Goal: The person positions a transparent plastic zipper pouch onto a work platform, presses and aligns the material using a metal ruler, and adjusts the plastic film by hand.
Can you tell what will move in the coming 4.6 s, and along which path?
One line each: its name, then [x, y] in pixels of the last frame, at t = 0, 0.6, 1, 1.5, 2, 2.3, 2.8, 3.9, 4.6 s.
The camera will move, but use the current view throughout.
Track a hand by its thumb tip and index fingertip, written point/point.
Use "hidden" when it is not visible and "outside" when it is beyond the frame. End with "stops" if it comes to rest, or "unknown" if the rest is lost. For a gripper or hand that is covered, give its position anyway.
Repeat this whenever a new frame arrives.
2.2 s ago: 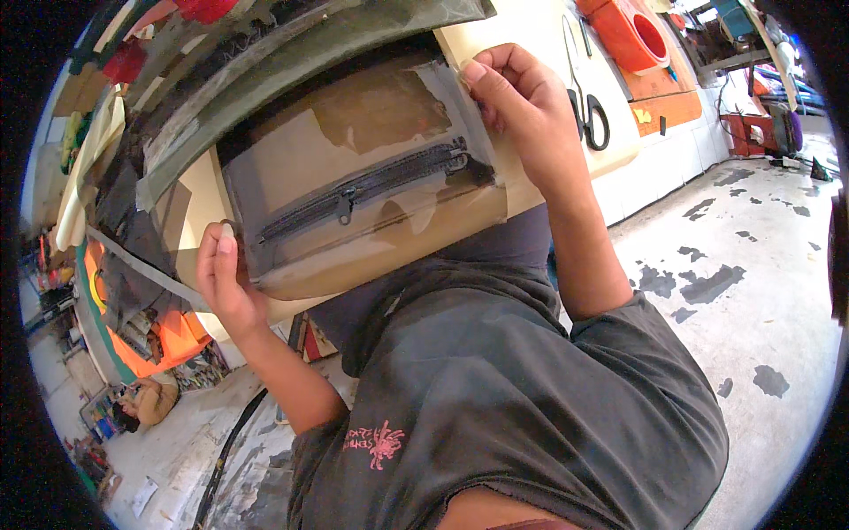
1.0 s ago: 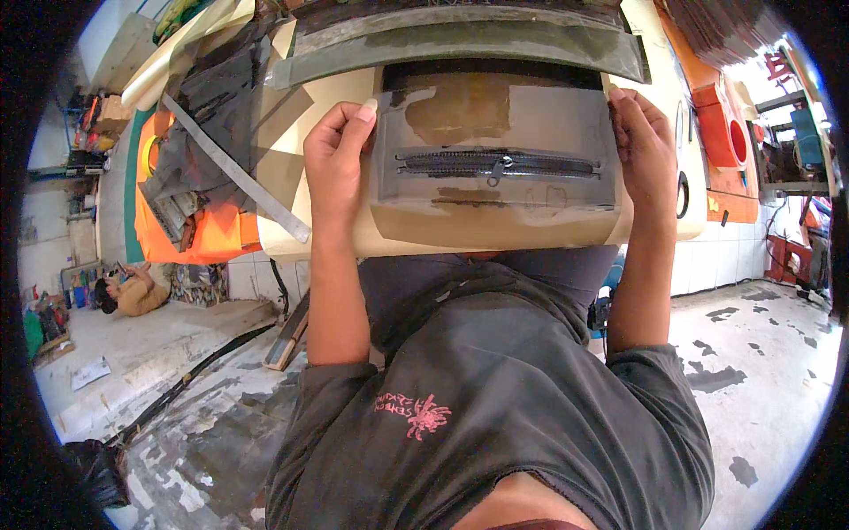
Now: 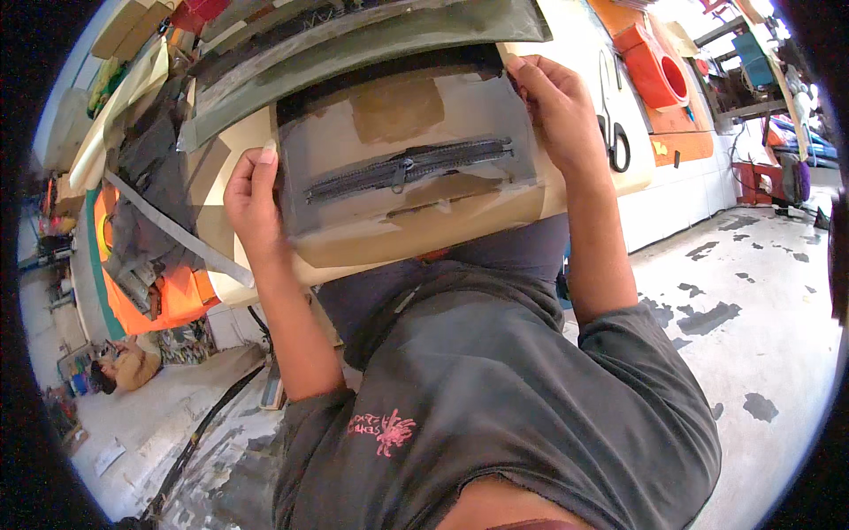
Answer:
left hand: [268, 150]/[276, 163] [275, 145]/[285, 160] [275, 142]/[285, 161] [274, 147]/[282, 157] [262, 182]/[268, 203] [276, 210]/[276, 227] [273, 214]/[277, 234] [288, 209]/[283, 179] [283, 196]/[277, 172]
right hand: [513, 66]/[506, 83] [523, 62]/[511, 81] [524, 60]/[510, 78] [524, 65]/[509, 77] [531, 87]/[528, 112] [533, 133]/[538, 159] [529, 154]/[526, 173] [537, 150]/[527, 115] [545, 131]/[536, 105]

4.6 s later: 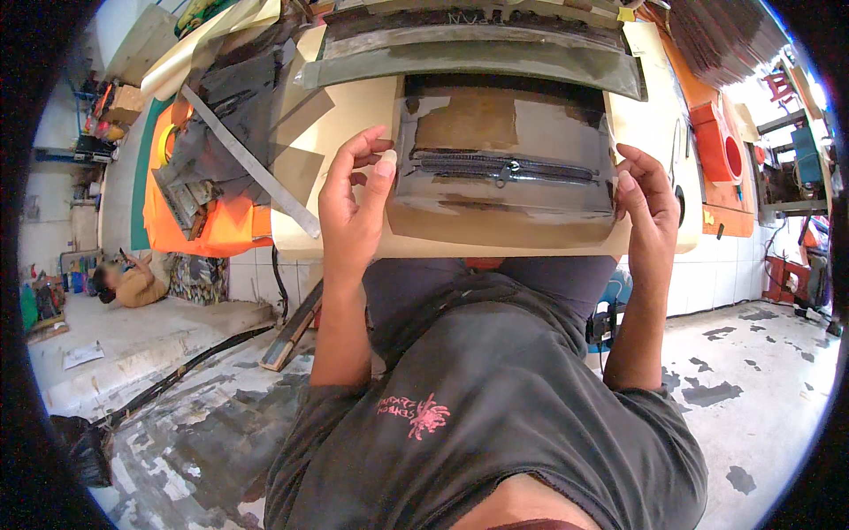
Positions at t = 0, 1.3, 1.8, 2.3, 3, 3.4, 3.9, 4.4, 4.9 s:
left hand: [388, 159]/[385, 137] [377, 168]/[385, 144] [420, 223]/[394, 141] [386, 186]/[390, 147] [389, 153]/[386, 139] [388, 153]/[385, 161] [380, 155]/[381, 165] [378, 151]/[381, 167] [379, 153]/[385, 162]
right hand: [626, 175]/[621, 152] [617, 173]/[604, 160] [626, 189]/[611, 155] [613, 184]/[610, 158] [614, 167]/[606, 158] [619, 164]/[616, 165] [611, 163]/[608, 175] [611, 163]/[607, 175] [621, 159]/[611, 173]

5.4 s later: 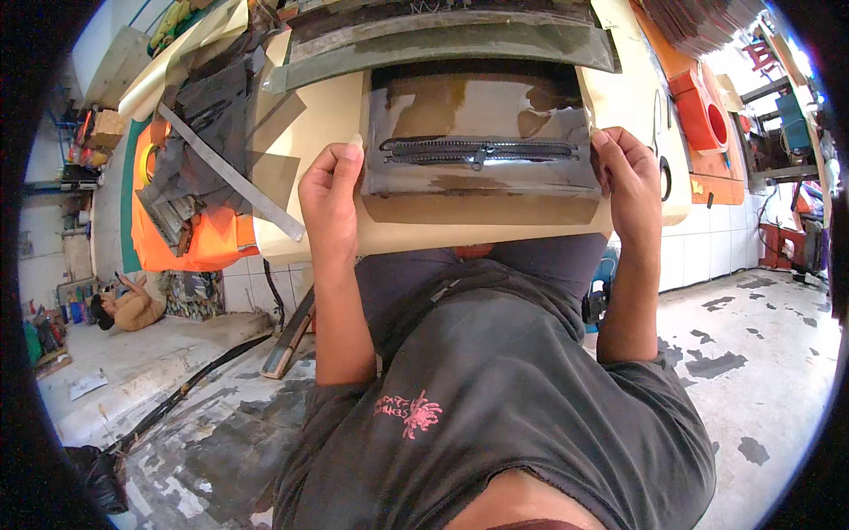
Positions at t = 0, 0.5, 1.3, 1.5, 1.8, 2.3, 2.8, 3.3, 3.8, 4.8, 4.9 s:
left hand: [354, 145]/[364, 159] [352, 148]/[360, 159] [344, 148]/[351, 162] [347, 149]/[352, 163] [348, 147]/[352, 149] [354, 149]/[348, 124] [362, 152]/[362, 155] [360, 184]/[362, 154] stops
right hand: [600, 132]/[594, 151] [598, 133]/[591, 151] [593, 133]/[585, 151] [591, 134]/[584, 150] [592, 134]/[588, 139] [592, 140]/[585, 108] [596, 139]/[586, 135] [593, 148]/[585, 130] stops

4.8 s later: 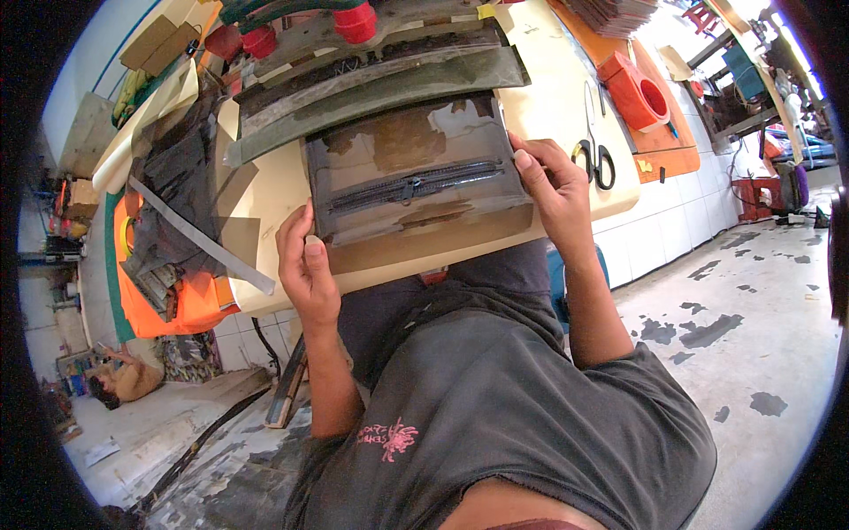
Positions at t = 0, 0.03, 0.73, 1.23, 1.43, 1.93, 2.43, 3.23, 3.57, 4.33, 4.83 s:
left hand: [313, 238]/[312, 209] [313, 238]/[311, 209] [308, 238]/[310, 209] [316, 230]/[300, 205] [319, 232]/[290, 208] [320, 245]/[286, 216] [319, 245]/[293, 213] [308, 207]/[294, 180] [308, 208]/[302, 190] [300, 224]/[316, 219] [272, 207]/[273, 197]
right hand: [521, 157]/[512, 141] [520, 157]/[511, 141] [520, 157]/[512, 142] [522, 157]/[515, 138] [524, 158]/[517, 138] [532, 161]/[528, 134] [531, 163]/[531, 132] [515, 142]/[510, 120] [516, 141]/[508, 124] [530, 142]/[513, 142] [540, 142]/[525, 134]

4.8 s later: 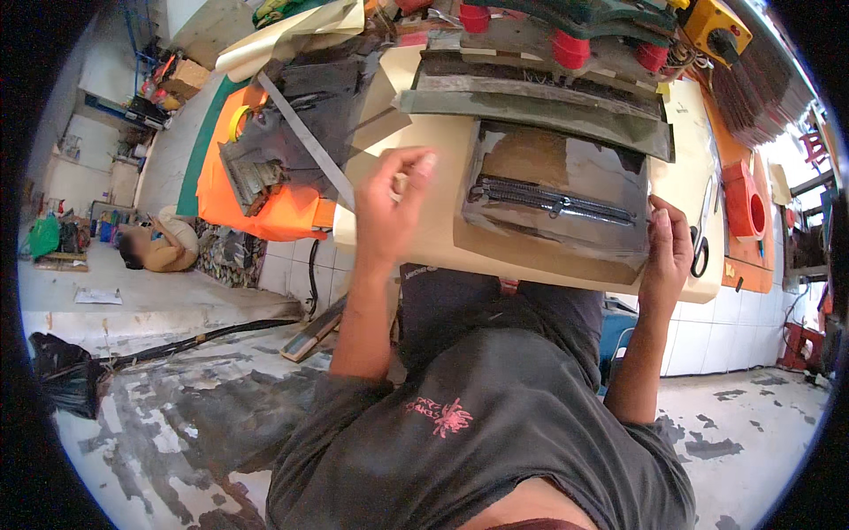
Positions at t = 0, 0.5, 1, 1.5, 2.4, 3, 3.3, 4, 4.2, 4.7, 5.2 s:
long metal ruler: [308, 140] [317, 151] [293, 158] [275, 141] [369, 182] [472, 278] [514, 264] [521, 184] [521, 186] [523, 190] [525, 192]
left hand: [423, 159]/[424, 152] [308, 174]/[333, 150] [303, 179]/[309, 173] [273, 143]/[278, 133] [355, 190]/[376, 155] [468, 287]/[495, 258] [511, 280]/[524, 244] [449, 191]/[440, 160] [452, 192]/[446, 162] [447, 191]/[443, 164] [442, 188]/[440, 164]
right hand: [665, 212]/[653, 200] [673, 216]/[660, 199] [670, 214]/[656, 201] [664, 214]/[652, 203] [663, 218]/[653, 205] [672, 252]/[669, 235] [621, 284]/[624, 263] [687, 221]/[681, 210] [687, 223]/[684, 210] [680, 227]/[679, 212] [677, 227]/[676, 215]

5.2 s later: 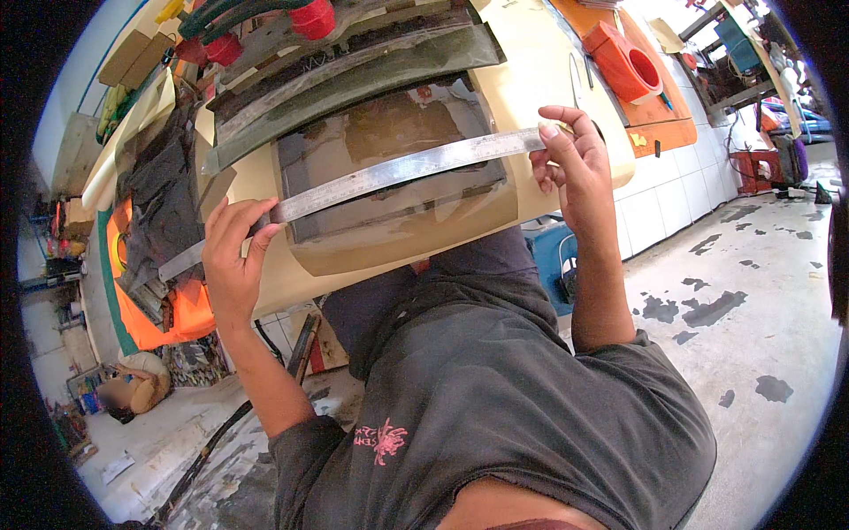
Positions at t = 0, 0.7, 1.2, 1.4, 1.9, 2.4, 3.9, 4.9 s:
long metal ruler: [341, 191] [340, 187] [352, 185] [354, 185] [358, 179] [339, 186] [344, 184] [351, 179]
left hand: [278, 227]/[267, 203] [281, 220]/[268, 197] [278, 232]/[290, 242] [281, 225]/[288, 242] [277, 227]/[289, 244] [270, 220]/[290, 229] [269, 215]/[279, 215] [262, 216]/[274, 222]
right hand: [545, 127]/[543, 114] [517, 140]/[521, 156] [508, 156]/[507, 162] [508, 155]/[508, 168] [507, 142]/[507, 169] [518, 137]/[510, 140] [518, 137]/[510, 134] [519, 133]/[514, 151]

